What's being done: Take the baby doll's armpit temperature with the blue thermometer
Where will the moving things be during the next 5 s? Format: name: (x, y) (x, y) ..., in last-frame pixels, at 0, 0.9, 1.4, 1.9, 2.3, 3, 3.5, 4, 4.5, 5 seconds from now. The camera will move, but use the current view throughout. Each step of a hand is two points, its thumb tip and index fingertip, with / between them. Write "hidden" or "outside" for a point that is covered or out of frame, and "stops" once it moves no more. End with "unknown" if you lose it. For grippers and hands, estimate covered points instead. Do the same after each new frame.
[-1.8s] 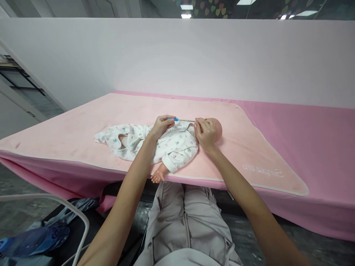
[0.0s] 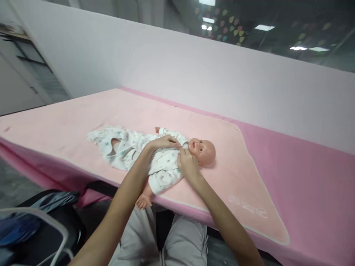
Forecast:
left hand: (181, 146)/(181, 145) (179, 148)/(181, 148) (178, 148)/(180, 148) (179, 152)/(181, 148) (178, 151)/(181, 148) (178, 152)/(181, 147) (178, 149)/(180, 148) (177, 148)/(179, 150) (176, 148)/(178, 151) (175, 146)/(171, 150)

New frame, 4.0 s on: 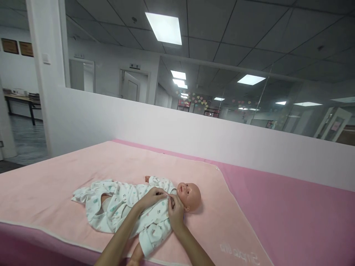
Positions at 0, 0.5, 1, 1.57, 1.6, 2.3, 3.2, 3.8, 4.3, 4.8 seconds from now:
left hand: (168, 195)/(170, 198) (167, 195)/(169, 198) (166, 194)/(163, 199) (168, 197)/(169, 196) (168, 197)/(169, 196) (166, 191)/(167, 193) (159, 197)/(159, 197) (158, 204)/(159, 201) (157, 201)/(161, 196) (156, 202)/(162, 196)
right hand: (171, 199)/(167, 197) (171, 199)/(167, 197) (169, 199)/(166, 199) (171, 200)/(169, 198) (171, 200)/(169, 198) (171, 203)/(165, 199) (161, 202)/(161, 201) stops

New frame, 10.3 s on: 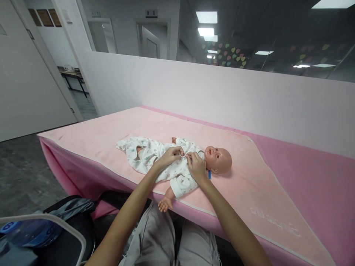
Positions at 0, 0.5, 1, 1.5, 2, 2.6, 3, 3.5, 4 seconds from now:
left hand: (181, 158)/(182, 156) (183, 156)/(184, 154) (183, 155)/(184, 155) (178, 152)/(179, 149) (171, 163)/(173, 156) (169, 163)/(173, 158) stops
right hand: (188, 156)/(187, 156) (184, 159)/(186, 154) (184, 158)/(185, 154) (186, 157)/(187, 154) (172, 161)/(173, 157) (173, 159)/(176, 160) stops

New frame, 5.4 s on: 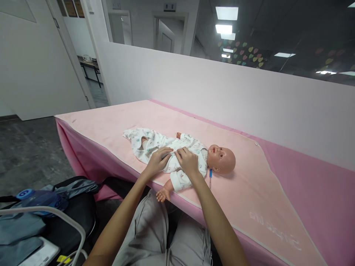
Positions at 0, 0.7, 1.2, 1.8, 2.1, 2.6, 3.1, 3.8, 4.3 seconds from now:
blue-tipped thermometer: (211, 180) (211, 180) (211, 180) (211, 180) (211, 180) (211, 180) (211, 180) (222, 183) (221, 191)
left hand: (172, 154)/(175, 153) (171, 154)/(174, 153) (172, 153)/(174, 153) (168, 156)/(175, 153) (169, 148)/(173, 148) (177, 145)/(176, 148) (186, 135)/(185, 136) (186, 138)/(186, 141) (186, 138)/(186, 141)
right hand: (176, 152)/(178, 154) (176, 152)/(178, 154) (177, 152)/(179, 153) (177, 152)/(178, 154) (179, 150)/(178, 149) (183, 148)/(182, 149) (188, 152)/(188, 146) (228, 181)/(228, 176) (221, 177)/(220, 190)

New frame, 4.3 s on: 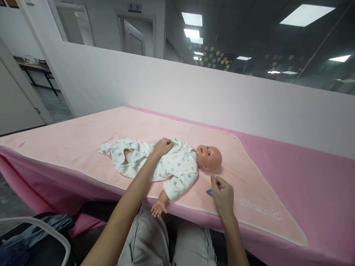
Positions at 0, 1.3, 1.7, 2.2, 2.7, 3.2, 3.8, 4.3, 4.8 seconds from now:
blue-tipped thermometer: (215, 189) hidden (232, 192) (210, 181) (203, 177) stops
left hand: (173, 144)/(173, 146) (174, 144)/(173, 146) (174, 144)/(173, 146) (174, 144)/(173, 146) (173, 143)/(173, 145) (187, 150)/(186, 154) (186, 153)/(189, 154) stops
right hand: (213, 176)/(213, 189) (205, 183)/(200, 173) (214, 183)/(209, 194) (206, 183)/(205, 177) (195, 186)/(200, 174) (188, 154)/(183, 150) (190, 156)/(186, 151) stops

